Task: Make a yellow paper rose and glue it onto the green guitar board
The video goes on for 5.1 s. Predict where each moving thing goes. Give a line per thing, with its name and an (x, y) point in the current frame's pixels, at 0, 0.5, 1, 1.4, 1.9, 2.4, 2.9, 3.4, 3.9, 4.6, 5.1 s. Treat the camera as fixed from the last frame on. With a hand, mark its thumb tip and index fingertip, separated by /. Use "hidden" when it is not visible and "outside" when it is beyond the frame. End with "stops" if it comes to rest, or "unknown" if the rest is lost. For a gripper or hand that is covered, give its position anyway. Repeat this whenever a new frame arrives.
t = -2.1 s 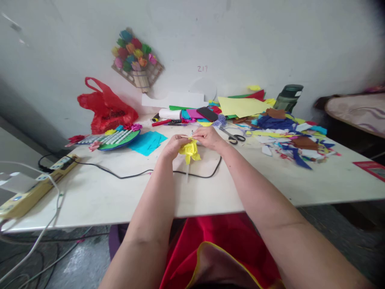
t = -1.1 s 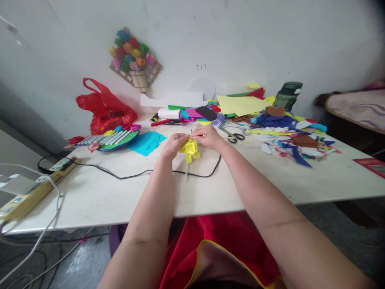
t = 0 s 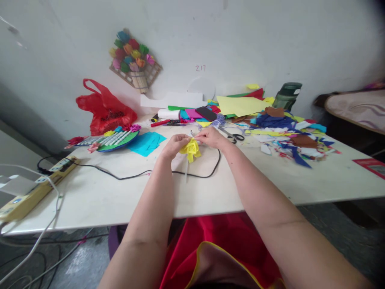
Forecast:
left hand: (193, 140)/(192, 142) (190, 137)/(189, 141) (189, 138)/(189, 142) (189, 138)/(189, 143) (190, 139)/(189, 144) (190, 140)/(190, 142) (187, 136)/(187, 140) (182, 139)/(187, 135) (184, 143)/(189, 136) (186, 132)/(187, 138) (189, 136)/(188, 141)

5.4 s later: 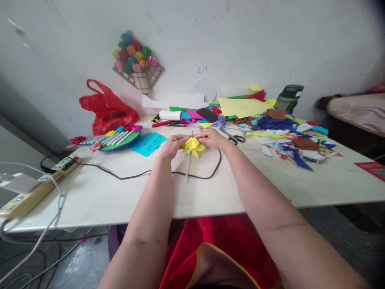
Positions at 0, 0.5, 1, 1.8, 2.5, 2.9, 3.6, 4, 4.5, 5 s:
right hand: (199, 141)/(192, 140) (199, 141)/(194, 142) (198, 138)/(194, 141) (198, 136)/(195, 140) (199, 136)/(195, 139) (199, 136)/(194, 138) (199, 137)/(194, 138) (199, 137)/(195, 138) (199, 137)/(195, 139) (199, 132)/(195, 130)

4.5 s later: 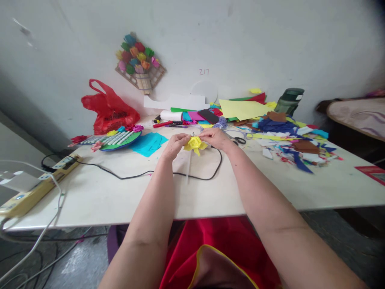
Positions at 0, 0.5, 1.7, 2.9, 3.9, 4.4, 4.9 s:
yellow paper rose on a thin stick: (195, 144) (193, 143) (184, 135) (188, 137) (193, 139) stops
white hot glue gun: (189, 163) (189, 163) (206, 142) (213, 126) (216, 129) stops
left hand: (192, 137)/(193, 141) (190, 133)/(190, 139) (176, 129)/(177, 133) (184, 134)/(186, 133) (187, 134)/(189, 133) (186, 133)/(187, 135) (185, 133)/(186, 136)
right hand: (200, 139)/(196, 140) (201, 133)/(197, 131) (209, 141)/(209, 141) (209, 136)/(218, 140) (211, 138)/(212, 141) stops

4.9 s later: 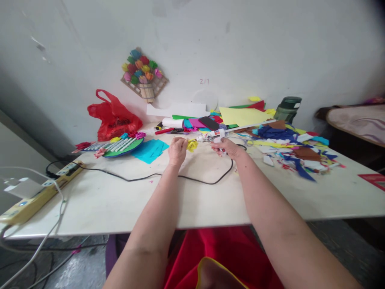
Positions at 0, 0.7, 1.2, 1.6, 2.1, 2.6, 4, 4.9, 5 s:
yellow paper rose on a thin stick: (192, 145) (190, 145) (190, 145) (188, 144) (179, 140) (183, 142) (190, 149) (194, 152) (194, 152)
white hot glue gun: (214, 137) (211, 136) (213, 135) (215, 135) (210, 142) (196, 149) (190, 166) stops
left hand: (186, 140)/(187, 143) (185, 140)/(187, 143) (184, 140)/(186, 143) (181, 140)/(183, 141) (171, 138)/(173, 139) (175, 136)/(177, 139) (187, 140)/(186, 146) (193, 150)/(192, 147) (193, 150)/(191, 147)
right hand: (210, 146)/(213, 147) (208, 145)/(212, 146) (211, 143)/(216, 145) (213, 142)/(215, 144) (209, 148)/(209, 144) (204, 153)/(198, 148) (206, 140)/(205, 134) (201, 146)/(198, 147) (201, 145)/(198, 146)

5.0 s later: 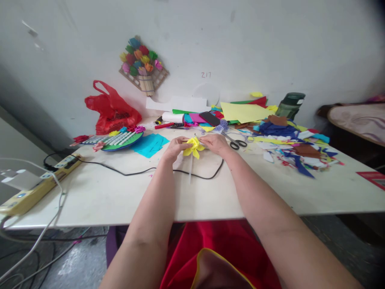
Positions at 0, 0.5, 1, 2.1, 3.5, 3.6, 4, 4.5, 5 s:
yellow paper rose on a thin stick: (194, 147) (195, 144) (195, 143) (195, 139) (201, 147) (201, 147) (200, 153) (195, 147) (193, 145)
left hand: (193, 145)/(191, 142) (194, 146)/(192, 141) (193, 144)/(192, 140) (193, 138)/(191, 135) (197, 139)/(198, 137) (194, 136)/(197, 139) (196, 143)/(196, 146) (191, 142)/(191, 143) (188, 140)/(188, 141)
right hand: (201, 140)/(198, 141) (201, 140)/(200, 141) (205, 140)/(205, 140) (203, 135)/(205, 141) (203, 136)/(211, 140) (202, 136)/(211, 140) (199, 140)/(209, 142) (202, 129)/(202, 135) (202, 132)/(202, 133)

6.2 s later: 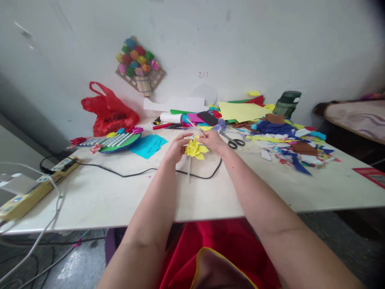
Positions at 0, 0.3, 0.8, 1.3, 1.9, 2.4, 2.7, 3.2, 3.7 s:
left hand: (190, 142)/(192, 135) (191, 143)/(189, 137) (190, 142)/(189, 137) (191, 142)/(186, 137) (192, 142)/(190, 139) (191, 143)/(189, 143) (186, 134)/(190, 138) (192, 143)/(192, 144) (193, 143)/(191, 144)

